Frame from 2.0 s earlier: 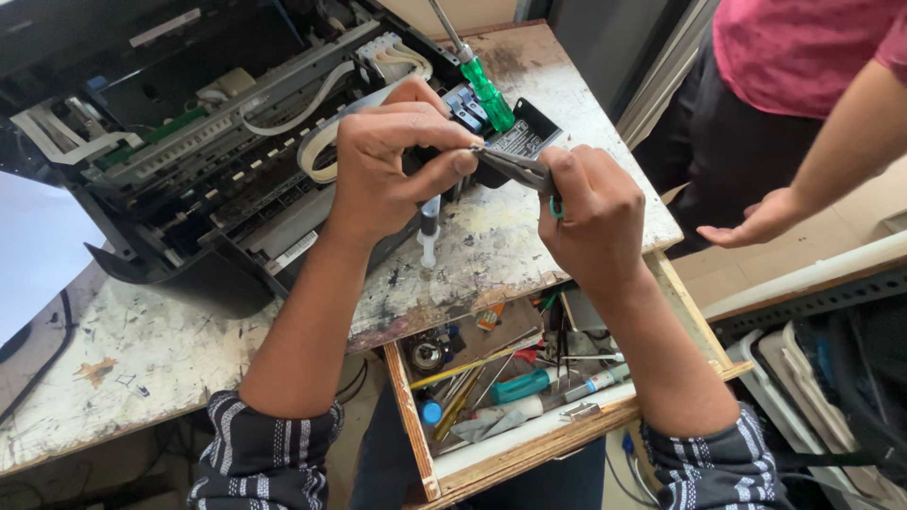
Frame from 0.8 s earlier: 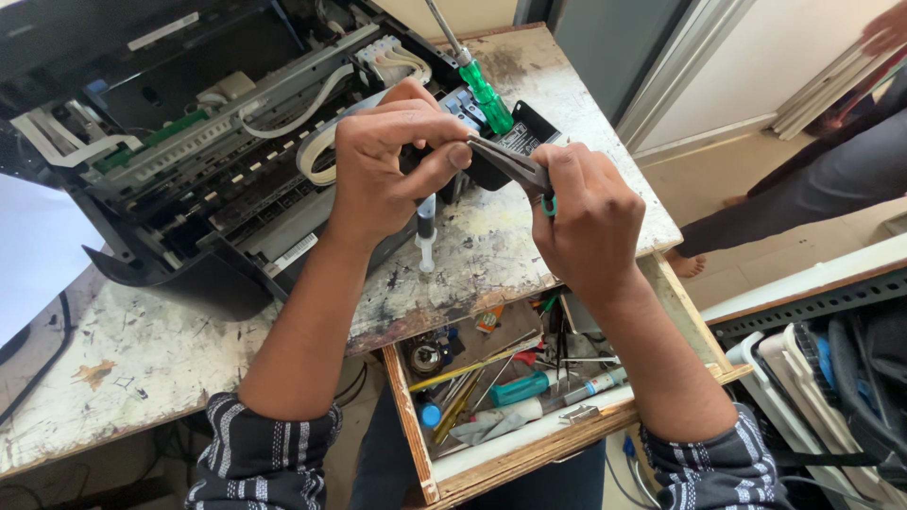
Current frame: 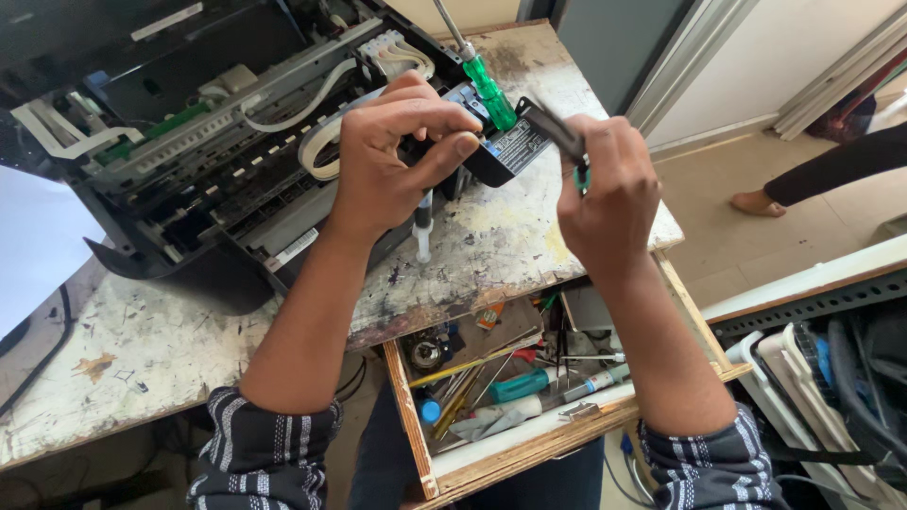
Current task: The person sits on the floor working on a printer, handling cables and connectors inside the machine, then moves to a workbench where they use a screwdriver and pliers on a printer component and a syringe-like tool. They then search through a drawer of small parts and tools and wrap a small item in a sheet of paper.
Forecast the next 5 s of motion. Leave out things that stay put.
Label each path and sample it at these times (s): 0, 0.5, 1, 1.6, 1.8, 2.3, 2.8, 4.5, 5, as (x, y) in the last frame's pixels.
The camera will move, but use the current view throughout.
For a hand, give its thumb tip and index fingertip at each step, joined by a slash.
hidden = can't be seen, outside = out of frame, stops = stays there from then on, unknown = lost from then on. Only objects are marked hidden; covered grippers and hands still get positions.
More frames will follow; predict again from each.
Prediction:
green-handled pliers: (570, 144) (597, 145) (563, 179) (559, 192) (559, 193) (559, 192) (558, 194) (532, 175) (571, 220)
plastic syringe with tube: (422, 221) (421, 208) (420, 206) (380, 229) (378, 235) (377, 239) (376, 239) (382, 256) (382, 256)
left hand: (478, 140)/(471, 127) (458, 101)/(454, 96) (441, 107)/(441, 106) (436, 119)/(443, 121) stops
right hand: (571, 146)/(572, 128) (585, 161)/(606, 148) (557, 197)/(571, 178) (538, 205)/(569, 170) (536, 207)/(567, 172) (536, 207)/(566, 172) (535, 207)/(565, 172) (540, 203)/(549, 209) (450, 252)/(477, 266)

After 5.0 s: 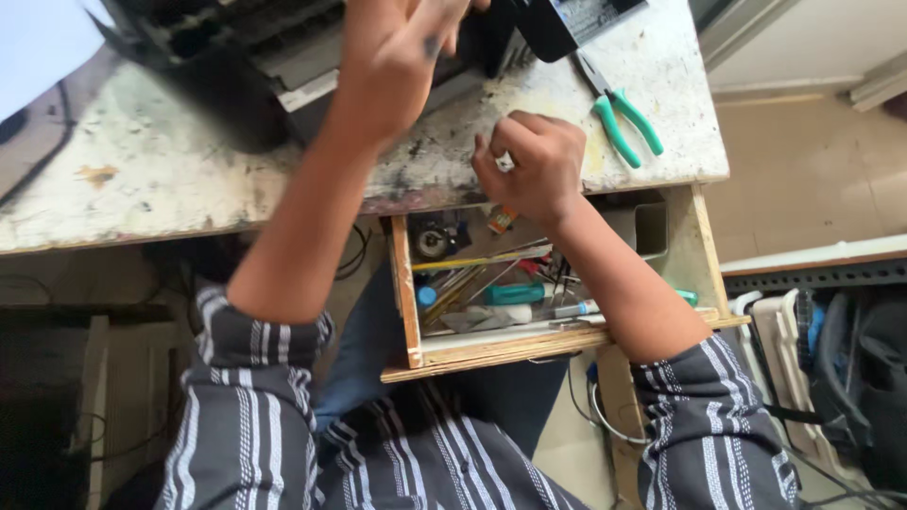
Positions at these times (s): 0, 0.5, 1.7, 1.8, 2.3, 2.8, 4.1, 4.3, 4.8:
packet of cotton swabs: (502, 220) (502, 220) (517, 265) (518, 264) (518, 297) stops
shallow yellow-edged cardboard tray: (475, 238) (475, 238) (475, 238) (475, 238) (476, 281) (501, 285) (529, 302) (526, 336) (526, 336)
wooden drawer: (556, 280) (564, 287) (555, 331) stops
left hand: (457, 5)/(464, 24) (414, 131)/(410, 114) (303, 160)/(297, 173) (304, 161)/(298, 173) (315, 160)/(307, 176) (314, 164)/(309, 174) (318, 166)/(316, 179) stops
right hand: (480, 136)/(505, 155) (465, 180)/(491, 196) (441, 308)/(467, 311) (444, 310)/(468, 308) (553, 270)/(568, 260) (577, 298)/(581, 281) (512, 238)/(525, 224) (528, 239)/(549, 250) (510, 237)/(505, 197)

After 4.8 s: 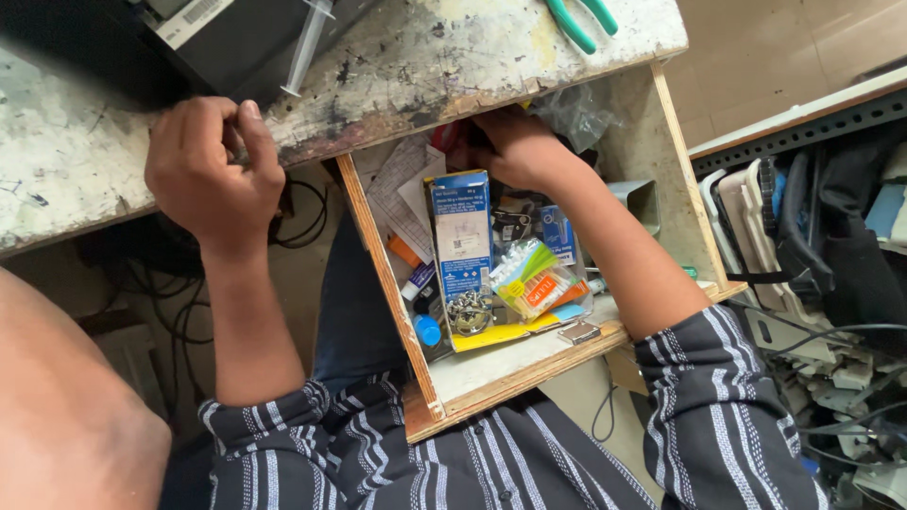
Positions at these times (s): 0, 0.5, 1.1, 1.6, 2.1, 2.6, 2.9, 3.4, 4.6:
packet of cotton swabs: (536, 280) (536, 280) (536, 280) (536, 280) (536, 280) (536, 280) (536, 280) (536, 280) (442, 170)
shallow yellow-edged cardboard tray: (505, 258) (506, 275) (502, 263) (464, 194) (454, 204) (455, 209) (458, 211) (458, 216) (434, 189)
right hand: (471, 160)/(457, 117) (487, 179)/(476, 185) (529, 175)/(541, 176) (512, 138)/(517, 143) (496, 169)/(500, 132) (499, 179)/(490, 126) (491, 166)/(488, 109) (498, 186)/(485, 123) (456, 182)/(460, 114)

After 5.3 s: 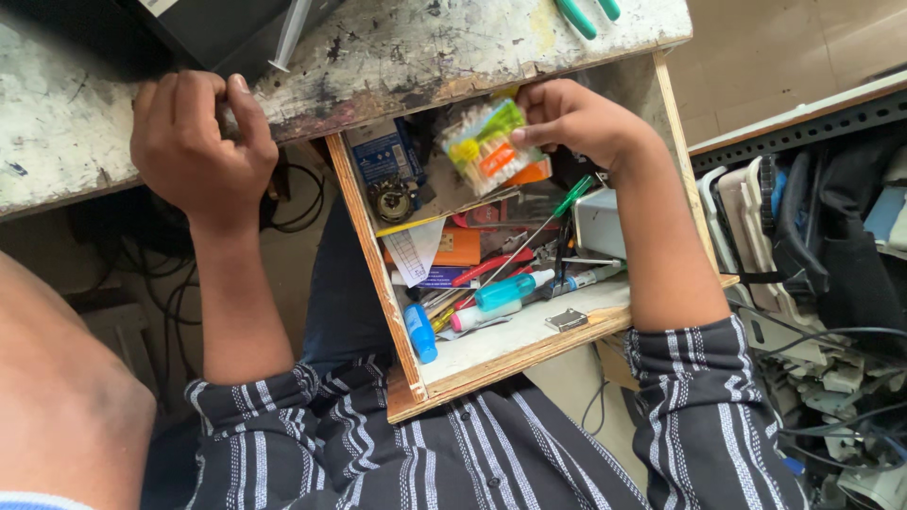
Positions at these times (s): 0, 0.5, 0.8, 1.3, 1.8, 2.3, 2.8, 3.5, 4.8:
packet of cotton swabs: (493, 146) (531, 101) (525, 95) stops
left hand: (224, 92)/(224, 115) (224, 90)/(223, 113) (227, 92)/(226, 112) (224, 94)/(224, 114) (217, 94)/(218, 115) (229, 86)/(226, 109) (184, 97)/(220, 99) outside (538, 35)/(574, 5)
right hand: (515, 138)/(510, 128) (562, 69)/(548, 51) (554, 97)/(579, 110) (589, 123)/(610, 110) (588, 130)/(609, 114) (548, 138)/(571, 130) (545, 140)/(565, 129) (525, 139)/(553, 133) (556, 75)/(509, 48)

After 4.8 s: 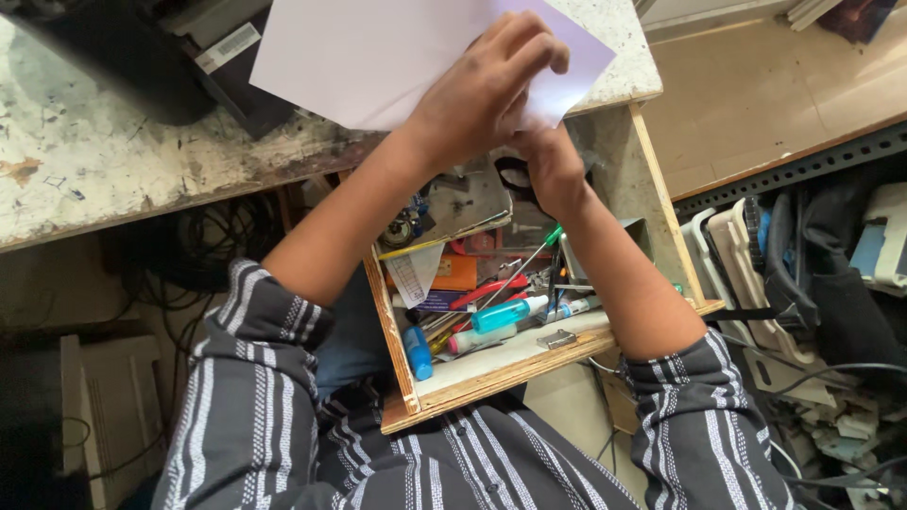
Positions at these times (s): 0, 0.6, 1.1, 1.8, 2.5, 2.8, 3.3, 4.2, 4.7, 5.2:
white sheet of paper: (418, 57) (458, 45) (460, 52) (475, 17) (477, 20) (490, 37) (518, 34) (509, 62) (552, 25) (540, 48)
left hand: (522, 89)/(549, 65) (527, 110)/(543, 70) (510, 102)/(524, 70) (492, 55)/(492, 43) (495, 65)/(501, 46) (499, 95)/(505, 58) (509, 100)/(522, 63) (483, 98)/(481, 99) (473, 104)/(522, 67) (512, 107)/(508, 89)
right hand: (541, 122)/(501, 101) (499, 132)/(501, 125) (492, 157)/(488, 143) (559, 117)/(538, 107) (505, 91)/(487, 118) (499, 98)/(494, 122) (505, 106)/(507, 130) (488, 138)/(494, 143) (588, 89)/(562, 83) (567, 90)/(514, 118)

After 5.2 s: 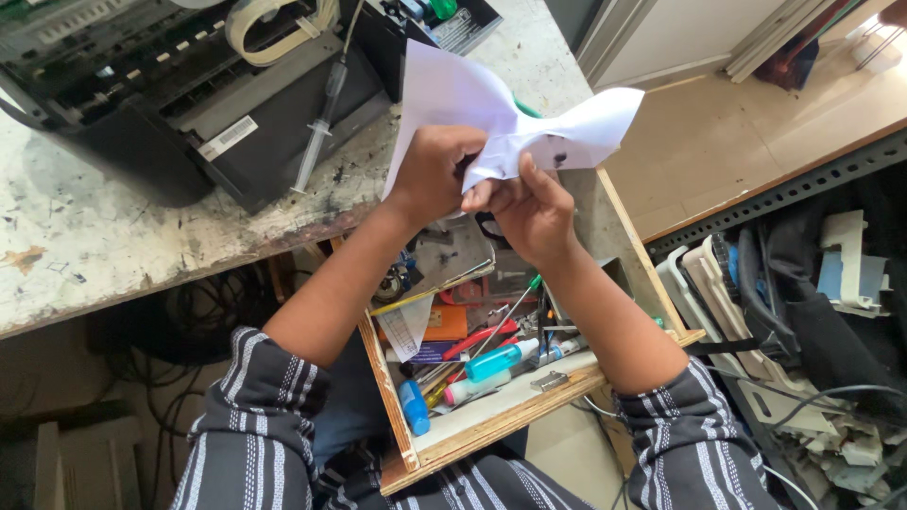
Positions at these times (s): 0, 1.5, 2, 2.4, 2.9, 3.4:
blue retail packet with white label: hidden (377, 250) (376, 251) (397, 251) (409, 243) (416, 234)
round metal motor part: (388, 286) (383, 283) (383, 284) (415, 287) (442, 259) (459, 241)
white sheet of paper: (503, 127) outside stops
left hand: (487, 171)/(481, 156) (110, 178)/(62, 155) (71, 164)/(19, 112) (68, 165)/(40, 121) (63, 158)/(69, 133) (57, 154)/(62, 128)
right hand: (534, 154)/(489, 180) (386, 296)/(402, 214) (384, 303)/(401, 215) (416, 297)/(418, 222) (442, 256)/(428, 222) (456, 233)/(444, 221)

